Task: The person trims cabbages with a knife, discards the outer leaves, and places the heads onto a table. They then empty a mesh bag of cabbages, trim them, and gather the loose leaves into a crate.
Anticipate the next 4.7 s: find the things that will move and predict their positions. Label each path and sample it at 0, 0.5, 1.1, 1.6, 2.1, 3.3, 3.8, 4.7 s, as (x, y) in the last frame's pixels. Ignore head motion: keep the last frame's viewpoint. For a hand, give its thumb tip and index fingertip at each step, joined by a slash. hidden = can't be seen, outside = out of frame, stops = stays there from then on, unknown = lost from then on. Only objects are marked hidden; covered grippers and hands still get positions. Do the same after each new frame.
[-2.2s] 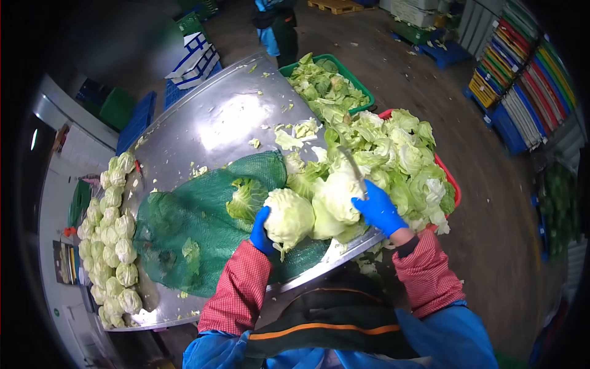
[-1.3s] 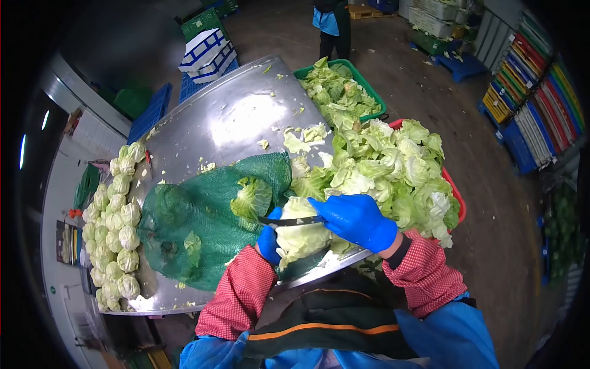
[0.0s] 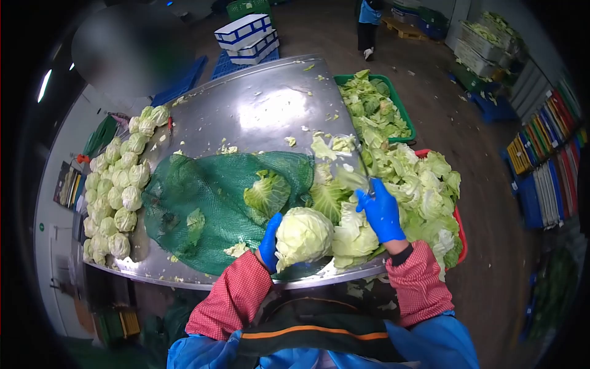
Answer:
curved trimming knife: (367, 177) (235, 198) (206, 198) (210, 193) (185, 192) (196, 174) (240, 188) (337, 214)
pale cabbage head: (303, 236) (216, 211) (91, 192) (188, 127) stops
leafy green cabbage head: (177, 178) (177, 178) (177, 178) (177, 178) (177, 178) (185, 202) (201, 253) (308, 208)
green mesh bag: (221, 208) (221, 208) (221, 208) (229, 210) (222, 210) (235, 209) (236, 206) (220, 207)
left hand: (277, 212)/(308, 218) (163, 207)/(187, 197) (89, 189)/(99, 184) (169, 188)/(168, 180) (167, 191)/(168, 194) (170, 190)/(176, 188) (194, 261)/(188, 228) (307, 221)/(289, 186)
right hand: (357, 196)/(365, 179) (230, 210)/(232, 214) (203, 211)/(206, 216) (206, 204)/(207, 209) (182, 205)/(185, 203) (192, 185)/(198, 185) (218, 235)/(237, 223) (334, 219)/(334, 212)

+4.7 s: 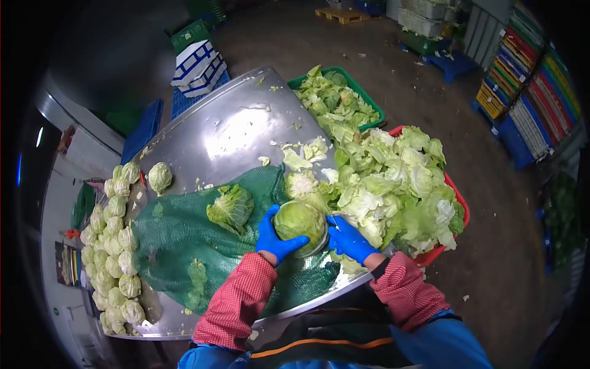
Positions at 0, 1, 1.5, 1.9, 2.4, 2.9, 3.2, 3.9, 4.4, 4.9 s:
curved trimming knife: (330, 224) (332, 220) (310, 245) (288, 240) (288, 214) (301, 179) (278, 236) (279, 230) (293, 207) (290, 225)
leafy green cabbage head: (300, 227) (307, 216) (280, 248) (267, 263) (277, 261) (256, 266) (256, 250) (261, 253) (268, 261) (258, 251)
left hand: (302, 241)/(273, 211) (316, 232)/(288, 198) (276, 253)/(249, 228) (262, 269)/(240, 250) (273, 254)/(255, 234) (252, 264)/(240, 239) (259, 250)/(225, 230) (266, 253)/(231, 238) (275, 268)/(240, 250) (262, 261)/(230, 241)
right hand: (328, 230)/(326, 223) (331, 237)/(331, 235) (311, 252)/(307, 238) (287, 248)/(298, 230) (297, 231)/(301, 224) (287, 199)/(298, 193) (283, 251)/(285, 238) (278, 236)/(284, 220) (298, 222)/(302, 216) (283, 230)/(288, 216)

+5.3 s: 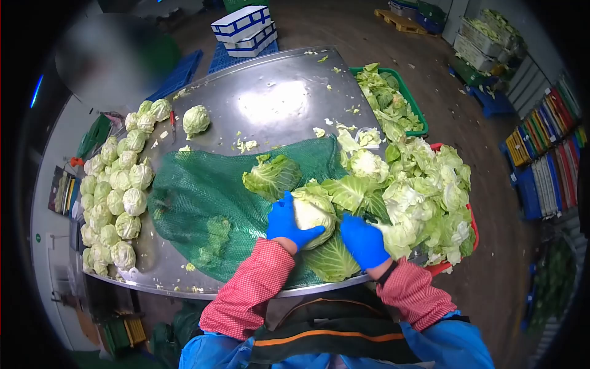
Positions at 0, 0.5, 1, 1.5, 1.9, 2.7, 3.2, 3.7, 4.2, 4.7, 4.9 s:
curved trimming knife: (336, 218) (337, 212) (339, 205) hidden hidden hidden (318, 192) (322, 186) (326, 180) (336, 185) (339, 186)
leafy green cabbage head: (309, 219) (311, 235) (317, 214) (333, 206) (318, 223) (306, 226) (313, 224) (318, 224) (298, 237) (306, 215) (318, 210)
left hand: (320, 231)/(286, 192) (320, 258)/(295, 212) (332, 233)/(304, 189) (349, 224)/(318, 184) (323, 236)/(298, 203) (324, 241)/(296, 200) (329, 243)/(305, 200) (328, 246)/(306, 200) (304, 230)/(285, 199) (276, 212)/(294, 215) (305, 228)/(308, 232)
right hand: (349, 227)/(350, 224) (341, 193)/(342, 183) (346, 219)/(347, 216) (361, 208)/(362, 206) (333, 201)/(344, 180) (317, 226)/(322, 192) (326, 225)/(331, 193) (337, 219)/(341, 197) (339, 202)/(334, 188) (327, 226)/(346, 189) (333, 214)/(346, 193)

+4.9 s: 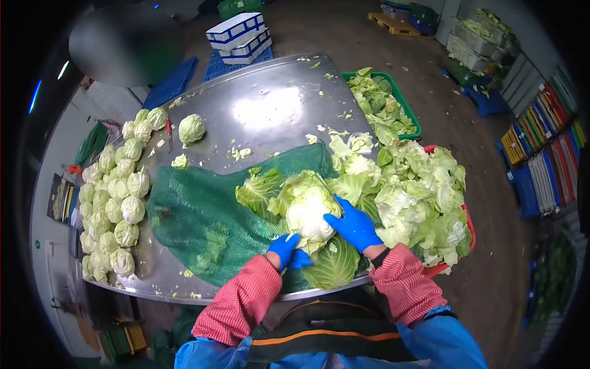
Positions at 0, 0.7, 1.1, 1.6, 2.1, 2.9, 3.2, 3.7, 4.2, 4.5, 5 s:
curved trimming knife: (330, 192) (344, 198) (347, 192) (351, 189) hidden hidden hidden hidden hidden hidden hidden
leafy green cabbage head: (311, 216) (324, 203) (329, 194) (327, 207) (308, 221) (307, 221) (305, 222) (300, 223) (297, 222) (292, 223) (312, 222)
left hand: (298, 234)/(302, 238) (337, 219)/(308, 180) (344, 207)/(312, 173) (336, 226)/(312, 186) (314, 226)/(283, 201) (323, 230)/(290, 192) (324, 231)/(293, 194) (310, 231)/(281, 199) (306, 213)/(286, 190) (267, 211)/(293, 216) (311, 242)/(296, 196)
right hand: (325, 219)/(338, 198) (354, 217)/(356, 209) (356, 205)/(357, 203) (349, 203)/(360, 202) (327, 212)/(335, 209) (333, 206)/(336, 187) (319, 211)/(316, 195) (318, 197)/(331, 184) (334, 197)/(338, 189) (313, 227)/(325, 191) (332, 219)/(335, 198)

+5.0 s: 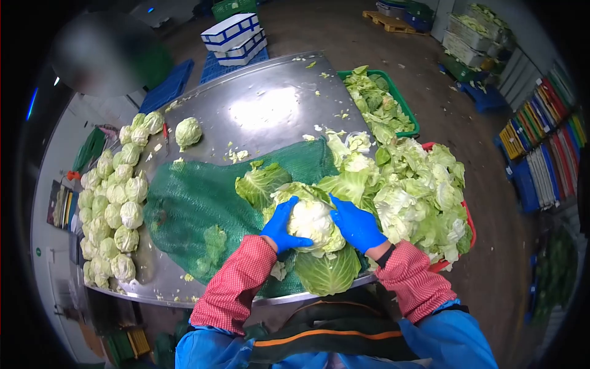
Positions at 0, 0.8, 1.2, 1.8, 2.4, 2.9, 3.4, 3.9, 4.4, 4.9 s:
curved trimming knife: hidden hidden (341, 195) hidden hidden (326, 201) (319, 210) (312, 220) (303, 231) (314, 211)
leafy green cabbage head: (311, 223) (339, 222) (322, 228) (309, 245) (312, 252) (305, 266) (298, 253) (289, 247) (289, 231) (303, 219)
left hand: (311, 244)/(294, 197) (354, 239)/(325, 199) (332, 250)/(304, 209) (315, 254)/(286, 230) (321, 263)/(291, 225) (311, 290)/(287, 252) (296, 247)/(288, 226) (269, 248)/(292, 260) (308, 248)/(271, 210) (320, 232)/(290, 206)
right hand: (331, 220)/(334, 199) (361, 207)/(365, 205) (343, 208)/(349, 202) (346, 213)/(351, 209) (334, 234)/(339, 208) (323, 216)/(329, 204) (335, 238)/(332, 218) (303, 250)/(308, 225) (320, 245)/(319, 238) (329, 223)/(331, 221)

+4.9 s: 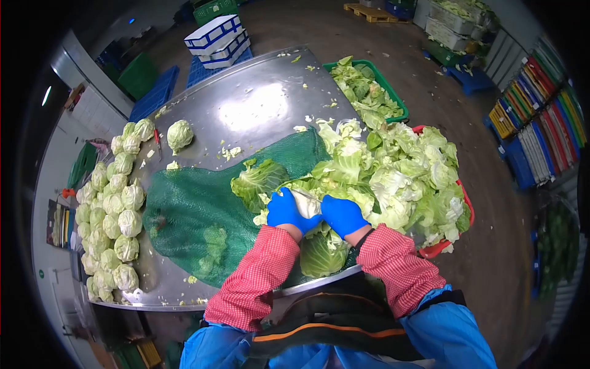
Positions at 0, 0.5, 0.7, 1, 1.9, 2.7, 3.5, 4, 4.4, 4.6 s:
curved trimming knife: (312, 197) hidden hidden hidden (283, 192) (181, 232) (214, 228) (241, 224) (91, 34) outside
leafy green cabbage head: (301, 207) (301, 213) (293, 223) (288, 228) (261, 223) (115, 257) hidden hidden hidden hidden
green mesh bag: (226, 217) (226, 217) (226, 217) (226, 217) (226, 217) (226, 217) (234, 213) (201, 200) (163, 140) (289, 120)
left hand: (319, 218)/(287, 195) (316, 231)/(284, 197) (310, 243)/(277, 203) (303, 251)/(274, 209) (221, 225)/(256, 206) (101, 268)/(107, 245) (155, 210)/(152, 207) (114, 165)/(126, 154) unknown
right hand: (327, 209)/(329, 207) (331, 208)/(334, 207) (318, 209)/(329, 203) (307, 200)/(310, 194) (281, 221)/(281, 193) (180, 240)/(184, 244) (171, 270)/(172, 254) (229, 232)/(234, 202) (66, 131)/(96, 48) (315, 40)/(311, 31)

